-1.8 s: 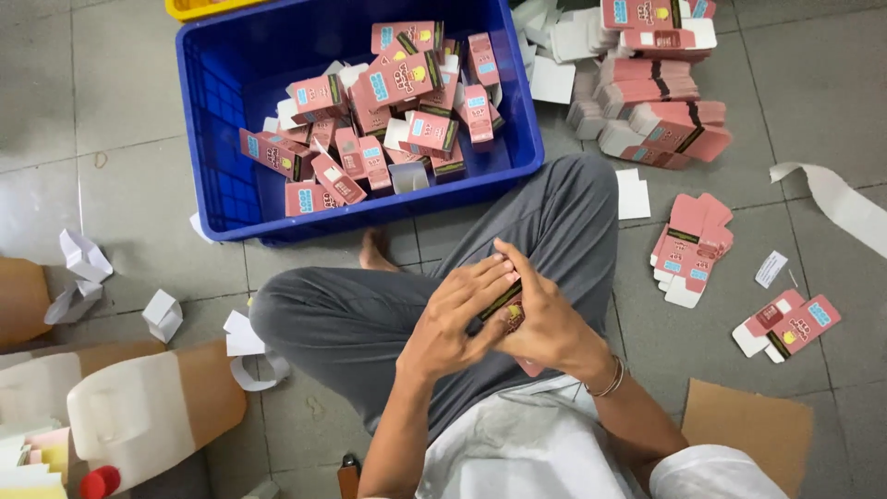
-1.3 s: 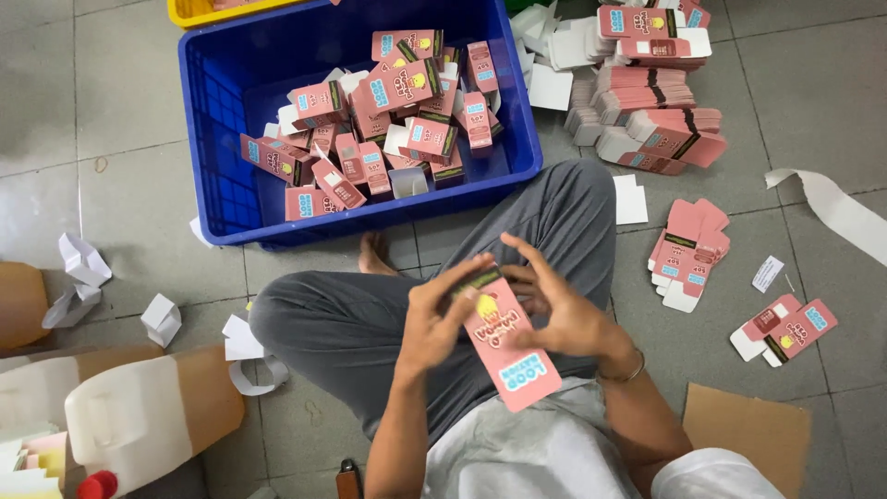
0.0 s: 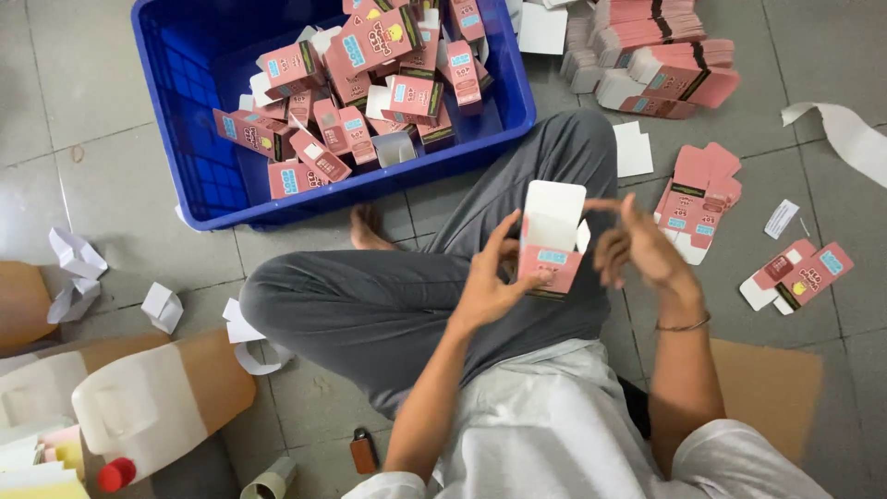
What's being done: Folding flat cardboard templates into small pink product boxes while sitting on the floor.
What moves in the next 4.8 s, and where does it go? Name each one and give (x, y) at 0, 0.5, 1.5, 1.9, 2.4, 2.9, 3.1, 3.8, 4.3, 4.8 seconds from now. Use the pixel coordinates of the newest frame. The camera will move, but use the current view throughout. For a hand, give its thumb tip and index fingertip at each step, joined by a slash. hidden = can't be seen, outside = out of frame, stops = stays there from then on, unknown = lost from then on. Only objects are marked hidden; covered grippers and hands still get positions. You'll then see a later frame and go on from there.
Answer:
pink product box: (550, 249) (567, 239) (596, 245) (642, 244) stops
white insert card: (633, 152) (621, 159) (672, 169) (678, 172) (706, 157) (645, 209) (597, 242) (567, 262) (583, 267) (578, 282)
left hand: (549, 279)/(517, 214) (569, 264)/(540, 245) (544, 255)/(522, 231) (538, 249)/(520, 227) (506, 204)/(493, 165) (578, 245)/(567, 168) (549, 243)/(553, 214) (528, 256)/(516, 233) (523, 253)/(532, 242) (535, 270)/(538, 255)
right hand: (635, 193)/(590, 203) (603, 188)/(645, 155) (641, 182)/(696, 161) (642, 187)/(697, 161) (645, 191)/(717, 166) (559, 262)/(623, 223) (530, 284)/(588, 241) (545, 260)/(542, 246) (708, 168)/(774, 93) (564, 282)/(556, 249)

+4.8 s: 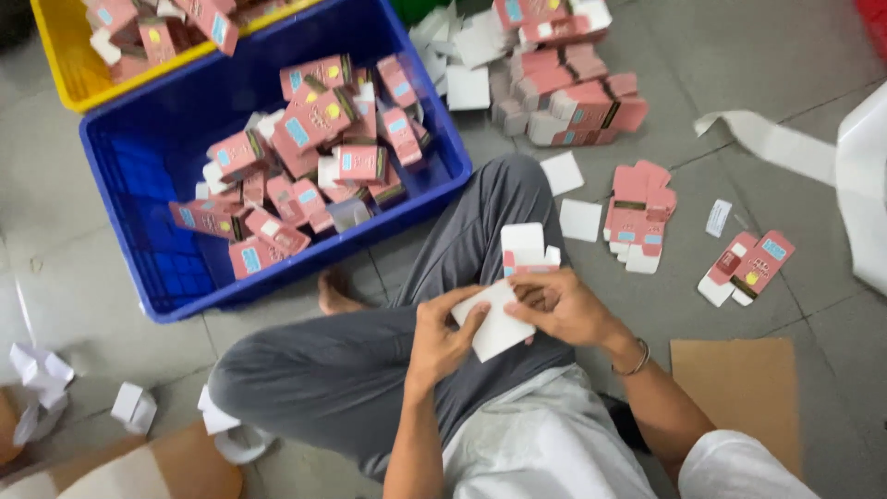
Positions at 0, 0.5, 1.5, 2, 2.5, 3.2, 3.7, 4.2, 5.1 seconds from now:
pink product box: (529, 258) (529, 258) (529, 258) (529, 258) (529, 258) (524, 287) (513, 284) stops
white insert card: (493, 320) (497, 295) (484, 319) (486, 307) (480, 302) (444, 304) (493, 282) (497, 290) (522, 301)
left hand: (484, 305)/(485, 290) (481, 297)/(475, 280) (458, 310)/(465, 299) (478, 373)/(460, 302) (480, 323)/(464, 317) (454, 324)/(429, 285) (502, 308)/(484, 256) (506, 311)/(499, 265) (516, 315)/(529, 299)
right hand: (516, 310)/(504, 281) (519, 294)/(521, 270) (509, 338)/(503, 282) (502, 337)/(506, 316) (499, 316)/(524, 286) (499, 303)/(543, 260) (486, 316)/(530, 277) (480, 316)/(527, 282) (508, 345)/(542, 290)

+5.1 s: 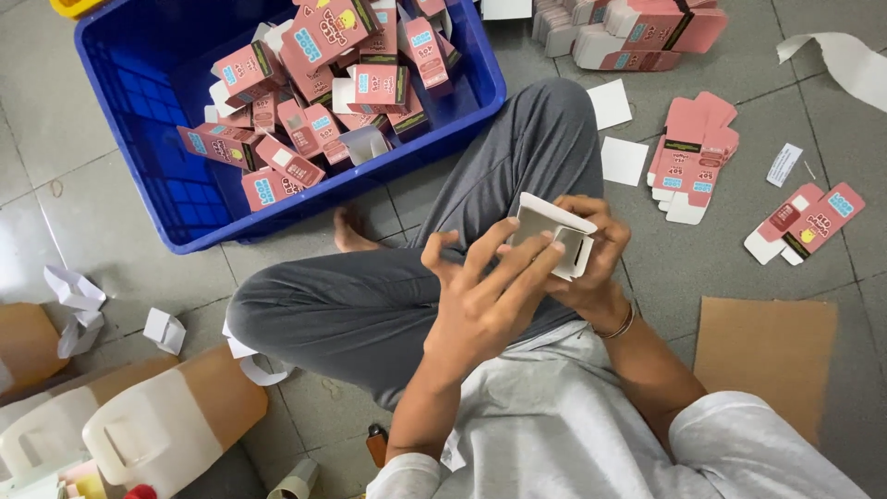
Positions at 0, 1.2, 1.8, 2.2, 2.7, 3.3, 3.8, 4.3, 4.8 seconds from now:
pink product box: (557, 236) (533, 230) (353, 88) (339, 97) stops
white insert card: (557, 245) (537, 239) hidden hidden hidden hidden hidden hidden hidden
pink product box: (694, 152) (694, 152) (694, 152) (706, 155) (736, 144) (744, 165) (667, 249) (599, 313) (563, 308)
left hand: (548, 260)/(565, 245) (518, 284)/(497, 221) (372, 136)/(331, 121) (413, 195)/(377, 172) (444, 221)/(408, 192) (528, 230)/(505, 180) (585, 294)/(563, 180) (577, 279)/(524, 230) (533, 298)/(500, 182)
right hand: (534, 288)/(580, 229) (497, 276)/(557, 194) (640, 175)/(665, 173) (654, 174)/(724, 172) (690, 165)/(768, 151) (681, 247)/(621, 133) (621, 295)/(554, 195) (586, 327)/(529, 194) (591, 291)/(553, 189)

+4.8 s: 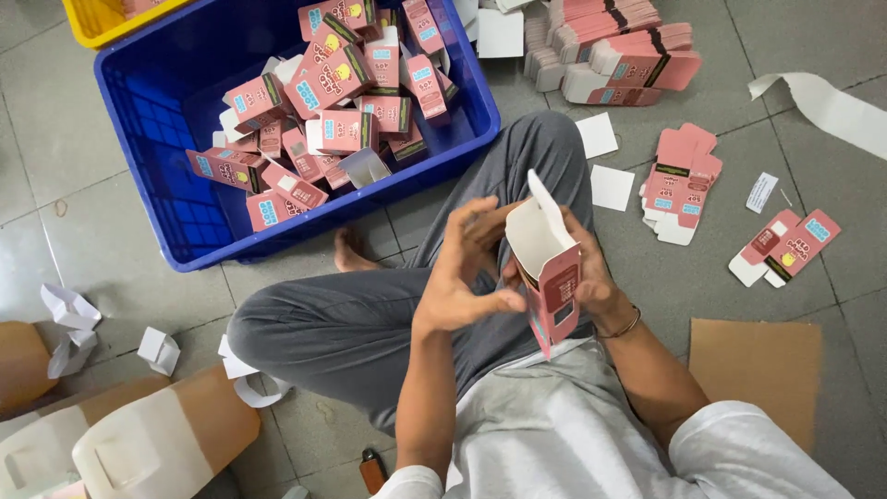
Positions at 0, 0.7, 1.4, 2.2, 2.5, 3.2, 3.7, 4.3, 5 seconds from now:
pink product box: (546, 266) (477, 265) (458, 272) (473, 286) (469, 292) (446, 310) (448, 328) (449, 336) (444, 329)
left hand: (526, 308)/(494, 201) (472, 276)/(449, 221) (469, 266)/(436, 226) (474, 273)/(444, 241) (470, 272)/(438, 237) (466, 284)/(444, 238) (430, 276)/(455, 253) (435, 278)/(416, 257) (457, 269)/(449, 254)
right hand: (581, 305)/(543, 211) (526, 256)/(523, 216) (486, 278)/(491, 207) (497, 287)/(484, 232) (486, 288)/(478, 228) (480, 296)/(469, 251) (476, 305)/(467, 256) (469, 298)/(467, 250) (471, 290)/(470, 246)

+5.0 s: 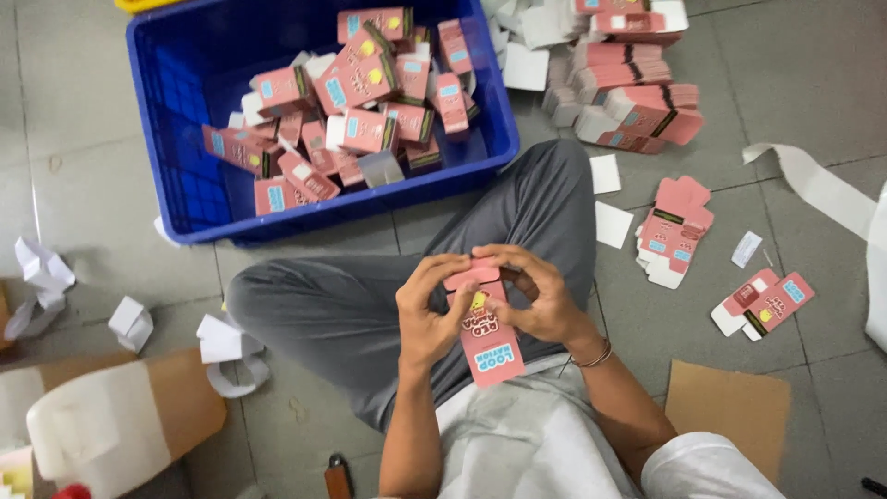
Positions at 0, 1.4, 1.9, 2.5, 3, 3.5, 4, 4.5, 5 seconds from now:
pink product box: (484, 323) (481, 308) (474, 323) (482, 305) (480, 311) (471, 305) (478, 301) (472, 308) (478, 298)
left hand: (476, 281)/(469, 266) (481, 302)/(476, 280) (460, 298)/(460, 287) (441, 288)/(449, 276) (457, 303)/(457, 288) (475, 302)/(474, 279) (474, 281)/(472, 273) (461, 269)/(463, 264) (447, 265)/(460, 239)
right hand: (482, 305)/(486, 263) (497, 307)/(500, 273) (484, 311)/(482, 281) (456, 335)/(461, 260) (466, 335)/(468, 276) (471, 332)/(484, 281) (473, 312)/(492, 278) (472, 300)/(490, 263) (494, 272)/(503, 248)

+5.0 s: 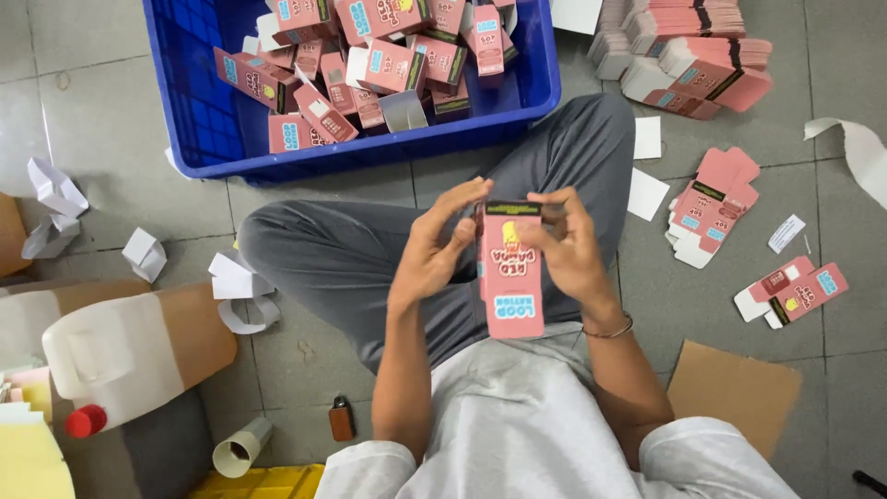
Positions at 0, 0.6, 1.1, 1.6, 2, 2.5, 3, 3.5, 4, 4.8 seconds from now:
pink product box: (511, 268) (538, 209) (575, 212) (563, 207) (589, 210) (584, 189) stops
white insert card: (646, 194) (646, 194) (640, 181) (645, 183) (669, 181) (686, 165) (592, 210) (561, 235) (549, 263) (509, 258)
left hand: (472, 218)/(488, 191) (531, 247)/(515, 202) (570, 225)/(546, 202) (560, 228)/(534, 198) (578, 255)/(551, 197) (600, 225)/(589, 166) (549, 239)/(554, 195) (539, 228)/(534, 205) (536, 286)/(536, 208) (505, 269)/(499, 226)
right hand: (519, 228)/(531, 203) (609, 178)/(599, 186) (616, 193)/(660, 175) (632, 195)/(670, 185) (635, 188)/(700, 175) (585, 214)/(702, 158) (531, 261)/(617, 178) (527, 261)/(593, 193) (556, 246)/(557, 218) (535, 241)/(529, 226)

